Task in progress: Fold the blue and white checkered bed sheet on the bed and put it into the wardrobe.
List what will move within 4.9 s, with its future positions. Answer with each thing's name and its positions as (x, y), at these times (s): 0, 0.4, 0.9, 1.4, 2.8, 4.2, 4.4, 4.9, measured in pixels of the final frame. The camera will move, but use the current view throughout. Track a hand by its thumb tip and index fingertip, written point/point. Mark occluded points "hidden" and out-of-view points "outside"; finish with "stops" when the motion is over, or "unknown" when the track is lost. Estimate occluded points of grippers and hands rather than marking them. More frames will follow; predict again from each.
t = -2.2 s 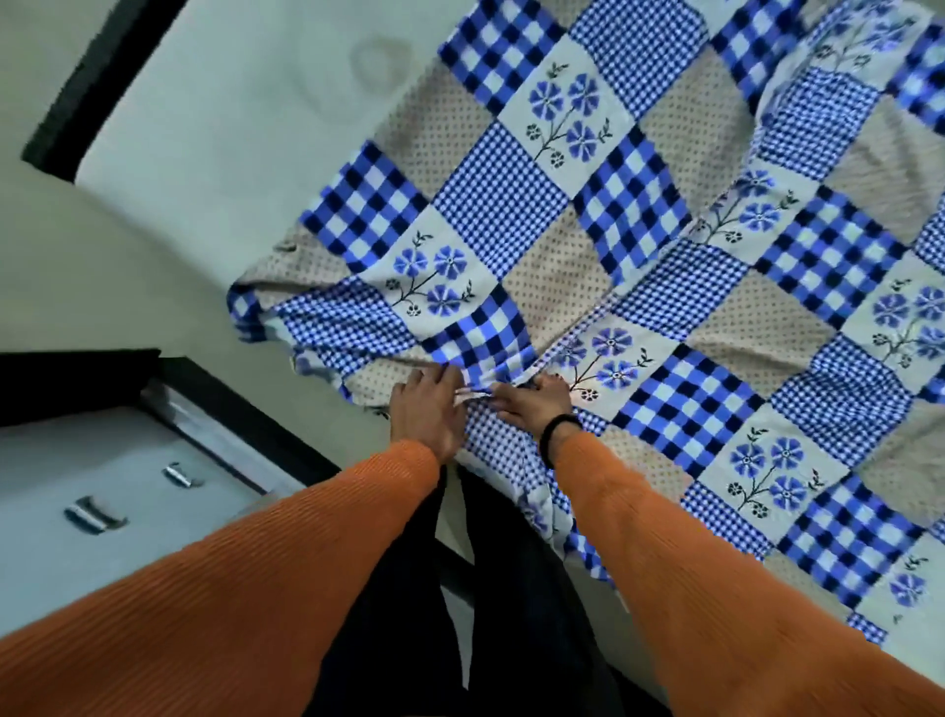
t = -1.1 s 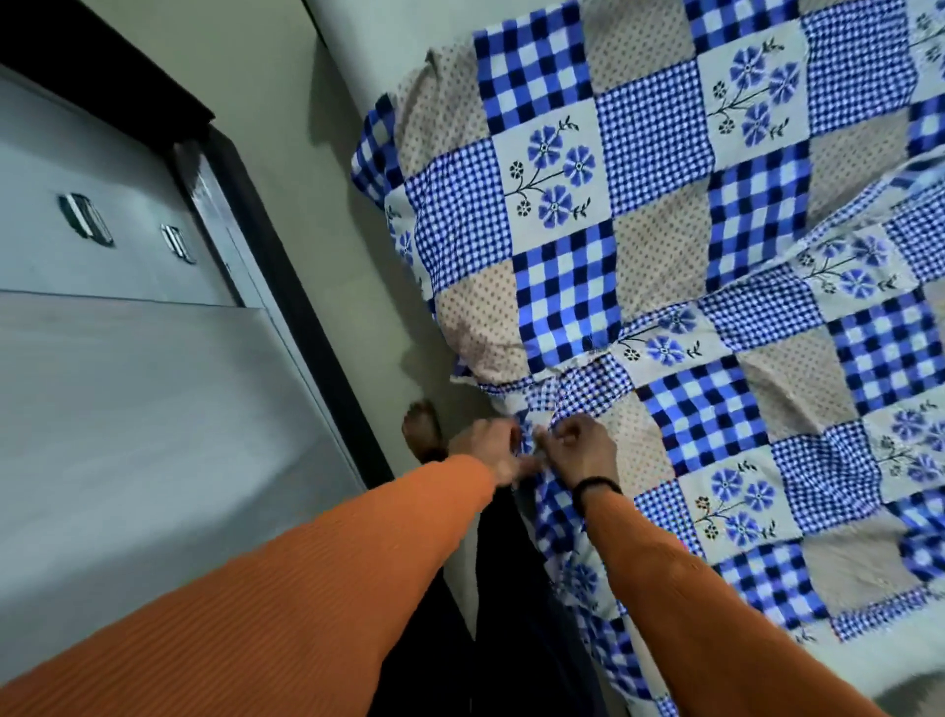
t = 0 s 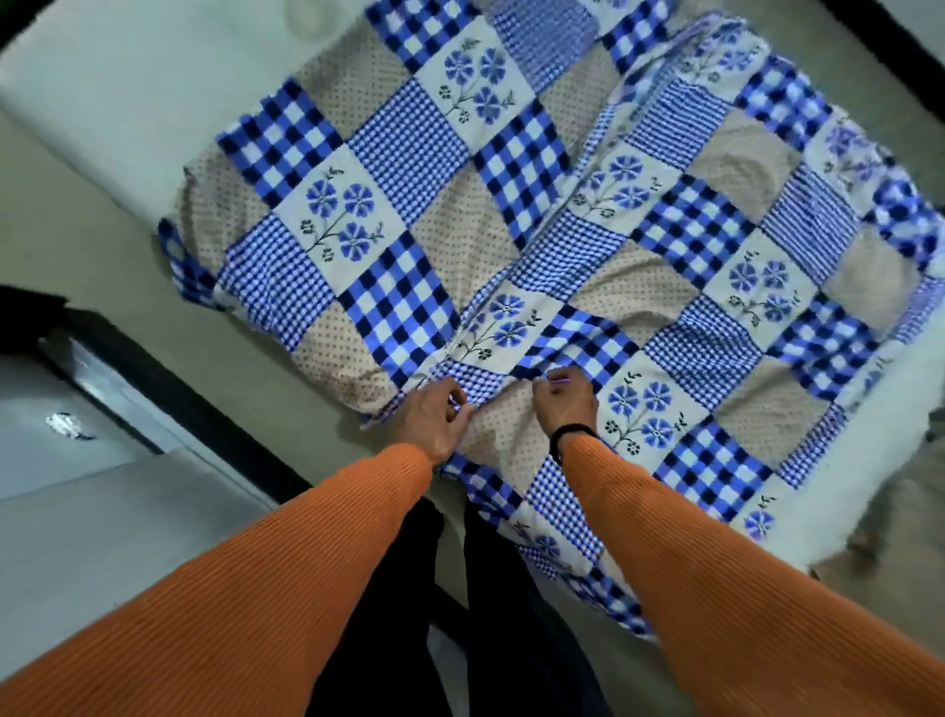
blue and white checkered bed sheet: (569, 259) (572, 250) (664, 251) (655, 236) (614, 190) (555, 121) (548, 122) (526, 164)
left hand: (469, 403)/(459, 407) (621, 471)/(606, 466) (762, 520)/(730, 507) (702, 444)/(687, 439) (730, 284)/(706, 274) (613, 91)/(607, 107) (612, 108)/(593, 134) (584, 257)/(567, 258)
right hand: (544, 377)/(551, 379) (678, 481)/(698, 485) (726, 558)/(732, 558) (642, 602)/(646, 597) (784, 240)/(800, 280) (702, 21)/(700, 24) (686, 33)/(692, 39) (545, 349)/(567, 349)

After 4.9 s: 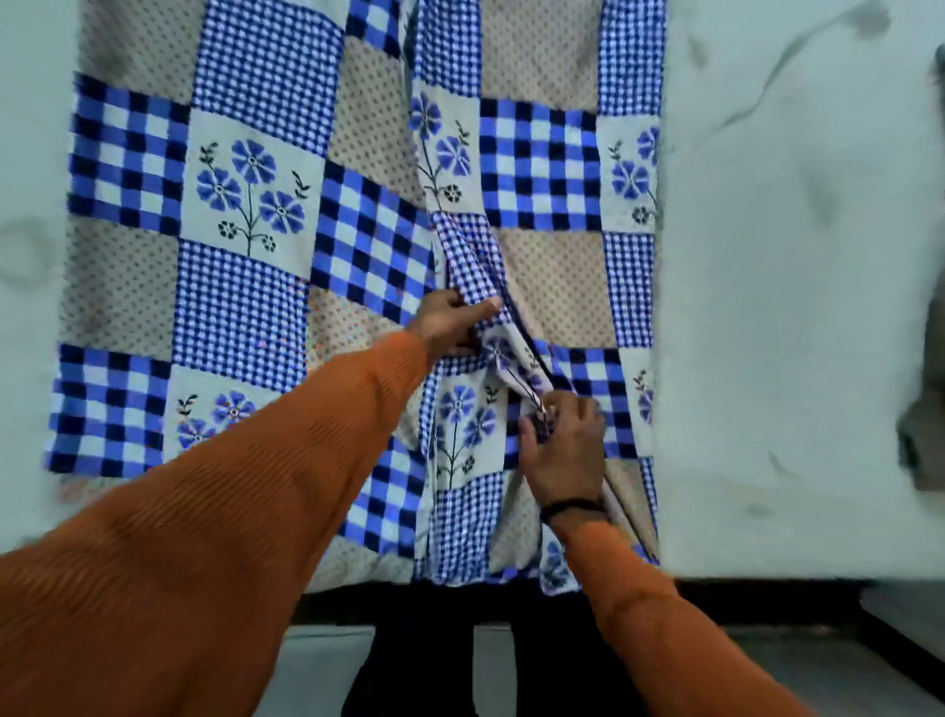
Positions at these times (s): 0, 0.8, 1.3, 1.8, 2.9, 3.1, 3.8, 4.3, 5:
blue and white checkered bed sheet: (369, 251) (359, 273) (341, 289) (288, 367) (189, 343) (180, 317) (294, 239) (330, 201) (262, 151)
left hand: (498, 306)/(482, 314) (398, 376)/(399, 406) (397, 485)/(380, 488) (305, 415)/(302, 429) (75, 388)/(84, 387) (56, 399)/(89, 393) (298, 95)/(318, 167) (327, 38)/(323, 61) outside
right hand: (522, 423)/(544, 408) (400, 532)/(406, 505) (390, 529)/(409, 531) (356, 691)/(379, 662) (35, 548)/(81, 548) (45, 458)/(77, 459) (360, 55)/(366, 47) outside outside

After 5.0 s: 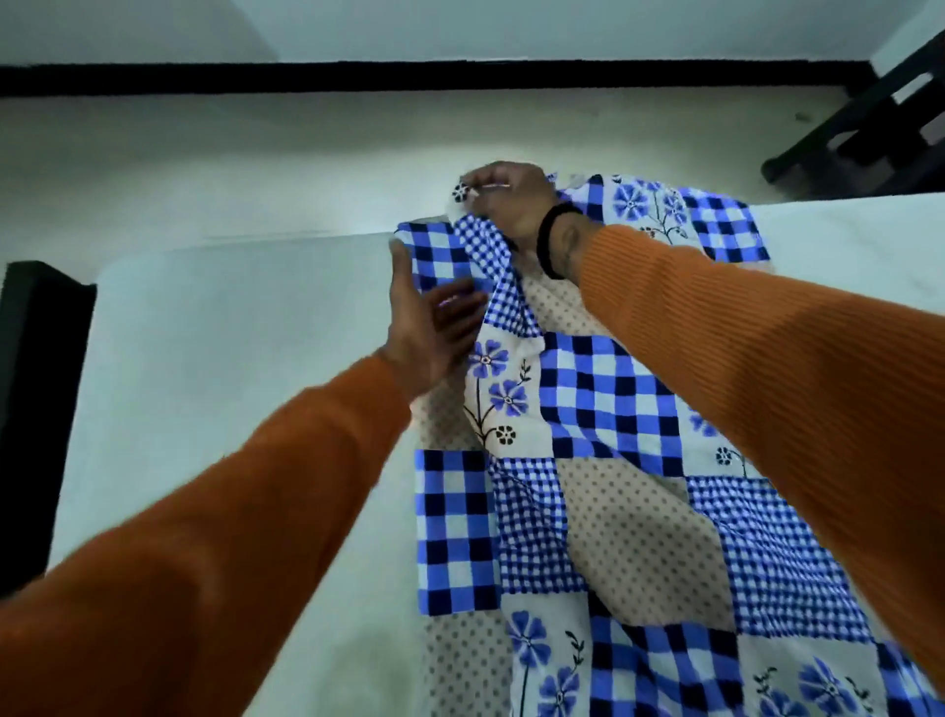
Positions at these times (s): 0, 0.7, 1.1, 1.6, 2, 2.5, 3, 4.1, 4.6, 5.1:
blue and white checkered bed sheet: (635, 488) (637, 489) (652, 502) (680, 622) (695, 682) (701, 695) outside outside (749, 665) (669, 487)
right hand: (464, 213)/(460, 193) (445, 415)/(443, 426) (455, 525)/(480, 522) outside outside outside outside outside outside (861, 434)/(849, 431)

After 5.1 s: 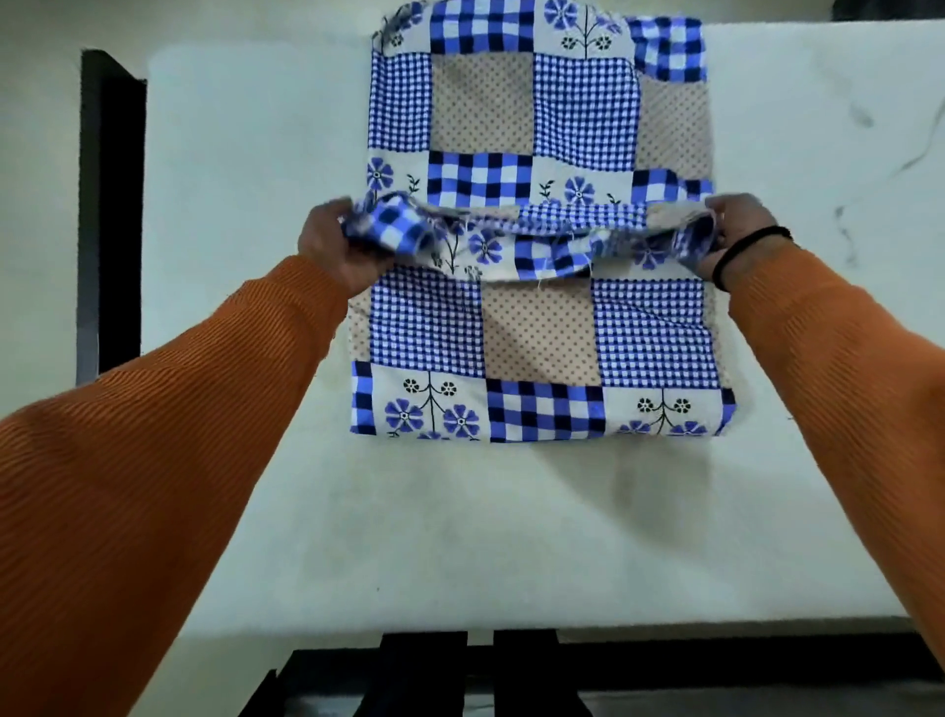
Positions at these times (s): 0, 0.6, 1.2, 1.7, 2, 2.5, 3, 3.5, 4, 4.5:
blue and white checkered bed sheet: (534, 237) (538, 234) (542, 256) (525, 369) (528, 351) (535, 273) (532, 213) (526, 209) (523, 213) (525, 337)
left hand: (360, 206)/(392, 215) (415, 429)/(442, 377) (399, 448)/(415, 395) (383, 644)/(407, 596) (390, 563)/(390, 542) (341, 263)/(325, 264) (363, 88)/(351, 95) (419, 164)/(388, 115) (405, 328)/(412, 281) (391, 467)/(408, 429)
right hand: (696, 215)/(687, 211) (663, 421)/(614, 371) (672, 455)/(651, 407) (661, 621)/(646, 603) (693, 556)/(661, 527) (705, 244)/(708, 206) (667, 68)/(677, 45) (604, 149)/(637, 103) (632, 294)/(661, 297) (659, 428)/(659, 412)

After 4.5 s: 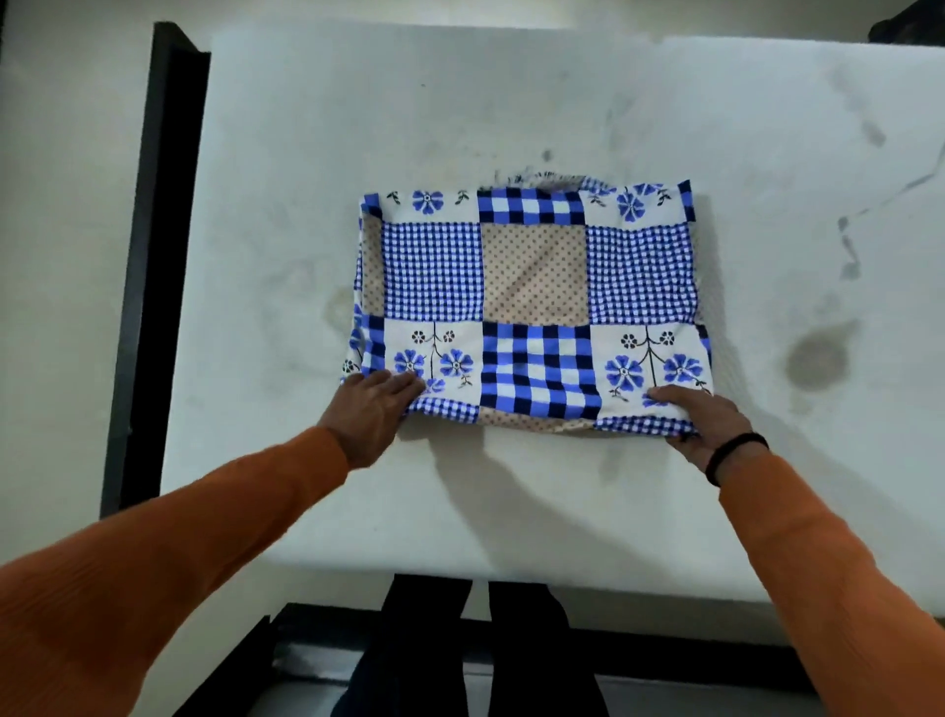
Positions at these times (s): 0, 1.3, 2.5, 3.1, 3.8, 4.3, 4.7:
blue and white checkered bed sheet: (532, 308) (402, 314) (426, 311) (395, 245) (418, 260) (342, 297) (333, 358)
left hand: (398, 416)/(417, 384) (374, 319)/(350, 293) (421, 350)/(442, 321) (284, 223)/(364, 249) (366, 233)/(369, 258) (259, 299)/(278, 274) (219, 420)/(238, 339)
right hand: (647, 401)/(650, 389) (343, 408)/(355, 379) (478, 416)/(460, 388) (442, 177)/(446, 164) (455, 228)/(480, 266) (417, 269)/(439, 292) (472, 301)/(493, 291)

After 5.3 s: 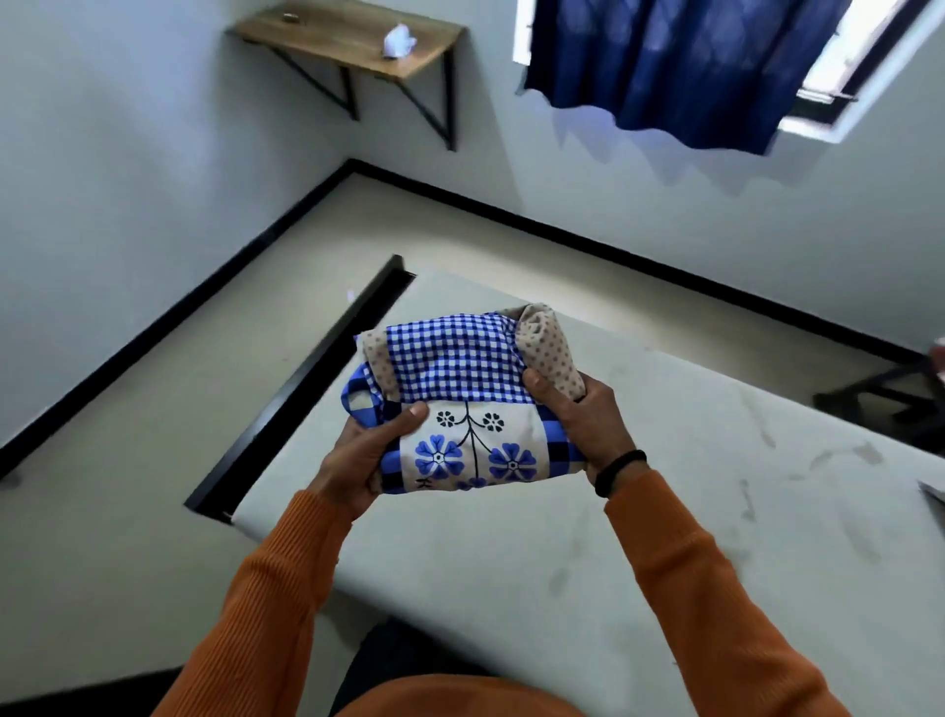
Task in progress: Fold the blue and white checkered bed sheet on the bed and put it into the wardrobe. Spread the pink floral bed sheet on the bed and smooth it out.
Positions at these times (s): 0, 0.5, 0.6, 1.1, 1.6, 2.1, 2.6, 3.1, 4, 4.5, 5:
blue and white checkered bed sheet: (467, 399) (240, 413) (184, 433) outside outside hidden hidden outside hidden hidden hidden
left hand: (426, 415)/(424, 392) (100, 463)/(114, 440) outside/(20, 476) outside unknown
right hand: (525, 378)/(532, 379) (219, 356)/(244, 368) (133, 367)/(169, 391) outside unknown

